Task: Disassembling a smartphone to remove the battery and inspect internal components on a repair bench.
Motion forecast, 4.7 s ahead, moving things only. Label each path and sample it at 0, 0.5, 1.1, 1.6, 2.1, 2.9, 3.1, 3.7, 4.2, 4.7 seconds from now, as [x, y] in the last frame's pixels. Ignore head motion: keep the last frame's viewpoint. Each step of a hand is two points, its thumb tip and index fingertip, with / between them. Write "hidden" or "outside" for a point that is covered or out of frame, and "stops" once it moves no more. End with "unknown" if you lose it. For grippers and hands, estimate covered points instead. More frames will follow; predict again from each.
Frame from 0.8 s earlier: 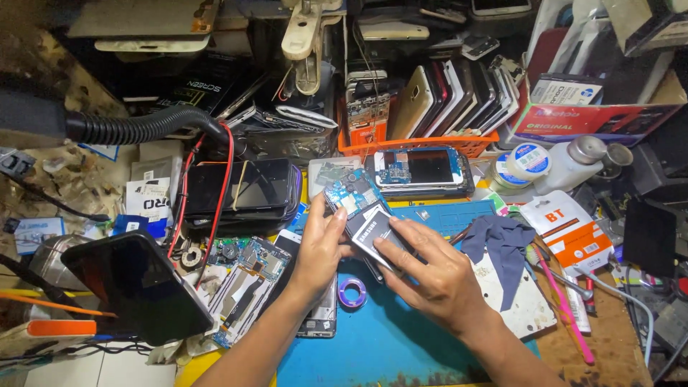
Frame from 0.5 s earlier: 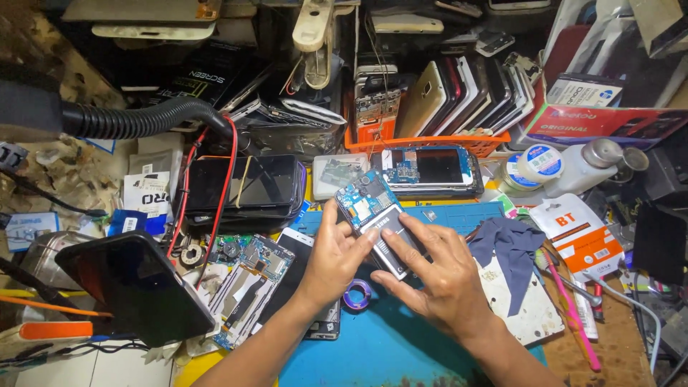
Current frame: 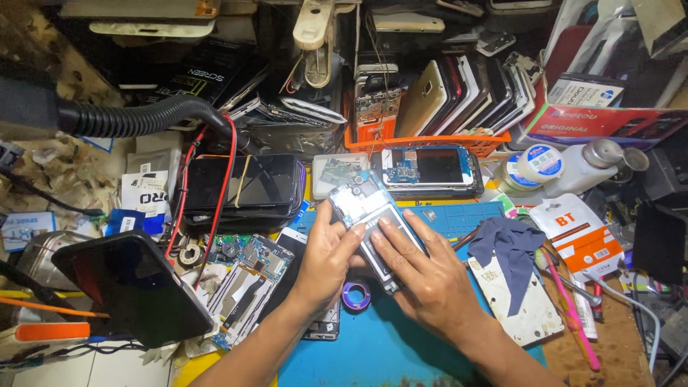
black smartphone with open back: [378, 230] [384, 250] [376, 254] [379, 252] [382, 260] stops
left hand: [364, 226]/[356, 195] [363, 233]/[368, 190] [384, 248]/[357, 186] [405, 288]/[357, 184] [403, 286]/[374, 193] [412, 290]/[370, 186] stops
right hand: [394, 273]/[375, 237] [395, 277]/[391, 244] [395, 269]/[396, 226] [396, 269]/[398, 230] [403, 263]/[396, 233] [410, 265]/[405, 247] stops

